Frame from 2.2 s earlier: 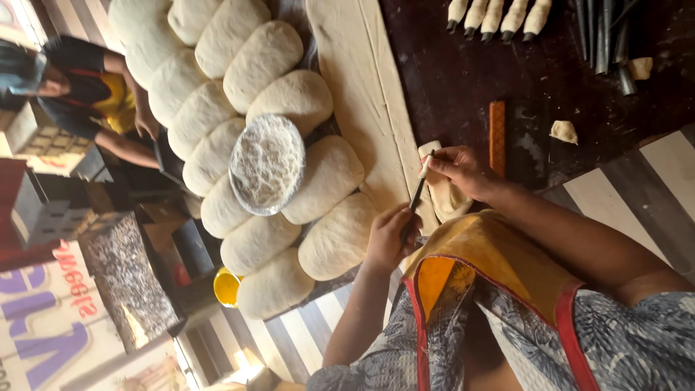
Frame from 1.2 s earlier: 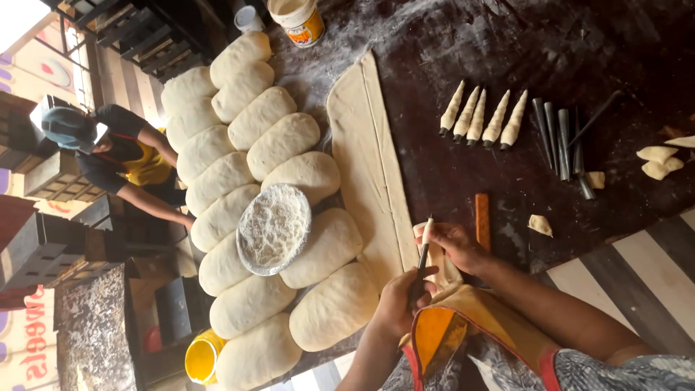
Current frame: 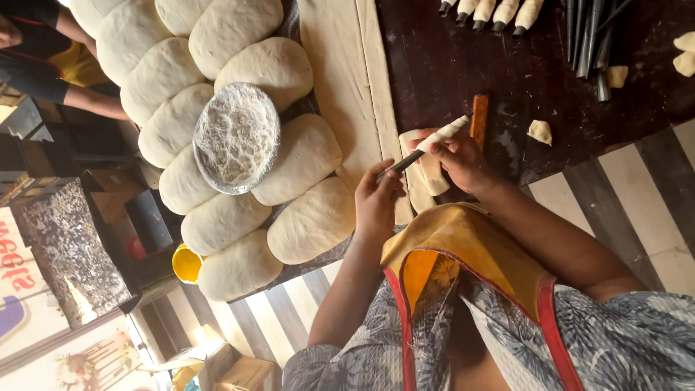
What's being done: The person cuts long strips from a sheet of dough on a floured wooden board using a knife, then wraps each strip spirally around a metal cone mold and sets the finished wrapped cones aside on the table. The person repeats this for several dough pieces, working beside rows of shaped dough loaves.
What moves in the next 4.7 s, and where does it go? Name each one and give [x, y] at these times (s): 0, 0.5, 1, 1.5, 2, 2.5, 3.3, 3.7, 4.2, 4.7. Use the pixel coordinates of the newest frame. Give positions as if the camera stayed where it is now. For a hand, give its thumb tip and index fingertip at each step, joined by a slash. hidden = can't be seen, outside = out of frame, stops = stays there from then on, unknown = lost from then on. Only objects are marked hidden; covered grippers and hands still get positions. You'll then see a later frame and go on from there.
dark metal cone mold: [424, 150] [428, 146] [433, 145] [440, 153] [443, 147] [447, 148] [438, 134] [434, 133] [431, 149] [403, 125]
long pale dough strip: [438, 139] [439, 138] [439, 141] [445, 149] [446, 145] [448, 147] [439, 133] [434, 132] [432, 147] [405, 121]
left hand: [389, 172]/[392, 164] [386, 169]/[393, 163] [387, 171]/[394, 167] [392, 173]/[403, 171] [396, 171]/[399, 173] [395, 171]/[400, 173] [399, 171]/[399, 169] [401, 174]/[397, 176] [413, 182]/[387, 159] [396, 147]/[388, 143]
right hand: [431, 146]/[420, 135] [425, 153]/[415, 141] [423, 158]/[415, 145] [425, 165]/[416, 152] [419, 168]/[411, 154] [418, 173]/[409, 158] [414, 170]/[406, 157] [416, 171]/[408, 162] [409, 180]/[404, 170] [413, 186]/[409, 183]

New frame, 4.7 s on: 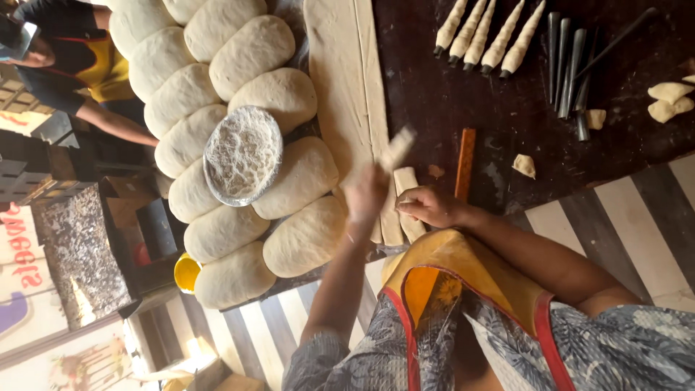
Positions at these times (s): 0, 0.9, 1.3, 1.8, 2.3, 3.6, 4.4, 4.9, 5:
dark metal cone mold: [394, 152] [440, 96] [426, 19] [437, 23] stops
dark metal cone mold: [617, 42] [617, 42] [617, 42] [606, 36] [374, 198] [383, 192] [396, 196] [401, 192] [394, 189]
long pale dough strip: [396, 149] [444, 89] [431, 11] [437, 19] stops
long pale dough strip: [409, 206] [420, 153] [420, 153] [420, 153] [374, 194] [393, 209] [408, 196] [409, 190] [406, 181]
left hand: [386, 173]/[379, 168] [443, 117]/[433, 108] [424, 40]/[414, 27] [429, 163]/[426, 148] [372, 208]/[367, 207] [376, 211]/[372, 197] [383, 212]/[390, 210] [387, 211]/[397, 207] [387, 207]/[390, 196]
right hand: [401, 211]/[398, 207] [458, 138]/[453, 117] [577, 75]/[612, 47] [582, 73]/[587, 59] [406, 181]/[399, 176] [403, 174]/[399, 166] [413, 172]/[402, 165] [412, 173]/[401, 169] [405, 183]/[393, 178]

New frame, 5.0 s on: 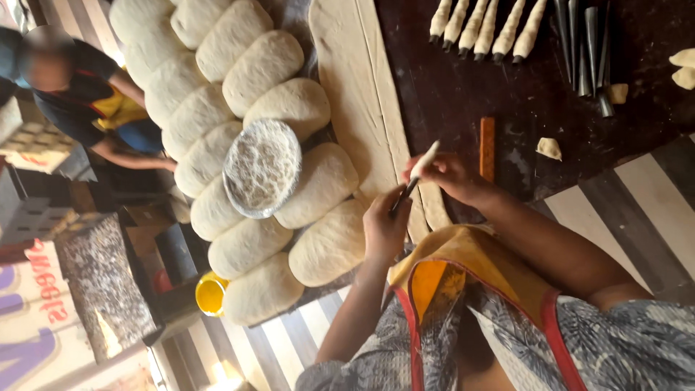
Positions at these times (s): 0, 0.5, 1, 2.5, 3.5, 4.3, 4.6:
dark metal cone mold: [414, 180] [417, 171] [423, 171] [434, 171] [438, 175] [432, 167] [434, 174]
long pale dough strip: [426, 168] [424, 162] [432, 161] [441, 168] [444, 172] [438, 163] [439, 171]
left hand: [408, 200]/[409, 190] [403, 198]/[402, 197] [396, 195]/[400, 197] [392, 195]/[397, 193] [397, 196]/[397, 193] [406, 202]/[400, 197] [405, 204]/[392, 192]
right hand: [423, 175]/[411, 173] [418, 176]/[407, 173] [420, 180]/[407, 172] [414, 191]/[406, 174] [411, 198]/[403, 183] [414, 201]/[406, 188] [416, 198]/[409, 186]

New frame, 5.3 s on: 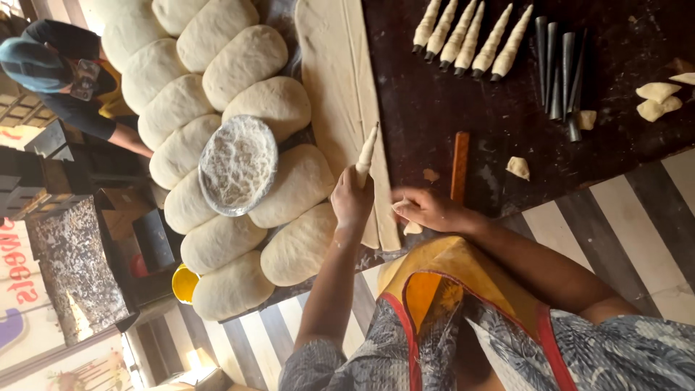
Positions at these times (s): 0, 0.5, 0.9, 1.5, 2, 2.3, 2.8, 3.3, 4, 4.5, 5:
dark metal cone mold: [366, 155] [424, 119] [424, 77] outside outside stops
dark metal cone mold: [556, 92] [556, 92] [556, 92] [567, 87] [494, 92] [456, 110] [458, 111] [456, 123] [433, 149] [437, 158] [435, 163]
long pale dough strip: [366, 154] [424, 117] [425, 74] outside outside stops
tapered dough scrap: [684, 78] [684, 78] [684, 78] [684, 78] [684, 78] [687, 67] [672, 30] [485, 125] [455, 145] stops
short pale dough strip: [407, 217] [416, 199] [425, 184] [435, 163] stops
left hand: [370, 174]/[361, 172] [428, 151]/[410, 140] [420, 109]/[408, 105] [398, 37]/[388, 19] [474, 128]/[480, 126] [435, 141]/[446, 142] [444, 144]/[452, 142] [432, 160]/[432, 140] [419, 174]/[421, 158] [416, 179]/[435, 182] [411, 184]/[427, 188]
right hand: [397, 212]/[391, 212] [424, 166]/[413, 165] [446, 136]/[441, 121] [540, 101]/[560, 79] [482, 136]/[489, 123] [627, 70]/[624, 67] [662, 40]/[671, 30] [479, 121]/[471, 115] [455, 140]/[447, 137] [458, 140]/[448, 131] [456, 143]/[446, 125]

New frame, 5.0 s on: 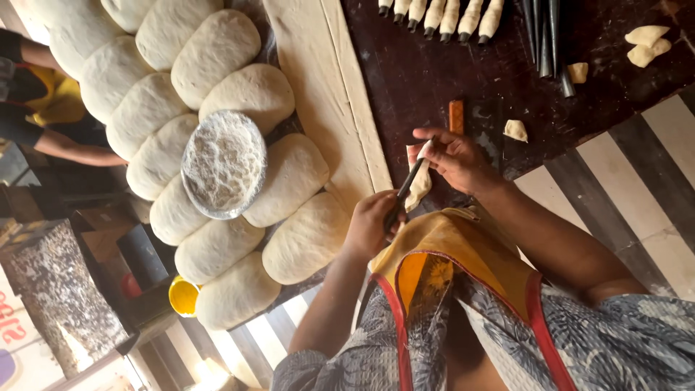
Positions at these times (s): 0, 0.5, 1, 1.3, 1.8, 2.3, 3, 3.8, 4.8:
dark metal cone mold: [407, 184] [412, 175] [408, 169] [407, 165] [407, 161] [410, 158] [410, 158] [394, 146] [378, 143]
tapered dough scrap: [424, 161] [427, 148] [413, 152] [408, 152] [407, 150] [409, 150] [411, 144] [387, 144] [372, 142]
short pale dough strip: [418, 186] [418, 186] [418, 186] [418, 186] [418, 186] [418, 186] [418, 186] [417, 177] [395, 182]
left hand: [392, 198]/[410, 198] [396, 196]/[417, 195] [392, 191]/[411, 187] [397, 191]/[395, 180] [396, 186]/[389, 184] [399, 184]/[390, 179] [398, 182]/[393, 181] [384, 182]/[380, 163] [382, 170]/[378, 161]
right hand: [431, 151]/[418, 135] [425, 151]/[413, 147] [420, 156]/[409, 152] [415, 162]/[404, 156] [413, 166]/[402, 158] [411, 170]/[401, 161] [412, 168]/[402, 161] [418, 164]/[408, 157] [396, 174]/[391, 167]

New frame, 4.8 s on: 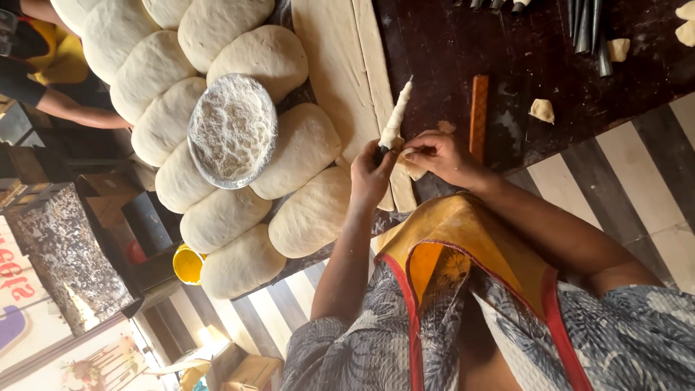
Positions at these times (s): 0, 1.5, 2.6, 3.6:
dark metal cone mold: [394, 121] [431, 141] [442, 140] [438, 128]
tapered dough scrap: [396, 115] [444, 131] [458, 131] [449, 113]
short pale dough strip: [409, 163] [421, 159] [424, 158] [426, 152]
left hand: [395, 150]/[392, 140] [408, 165]/[403, 156] [405, 163]/[399, 158] [400, 162]/[407, 163]
right hand: [409, 156]/[404, 148] [423, 155]/[417, 151] stops

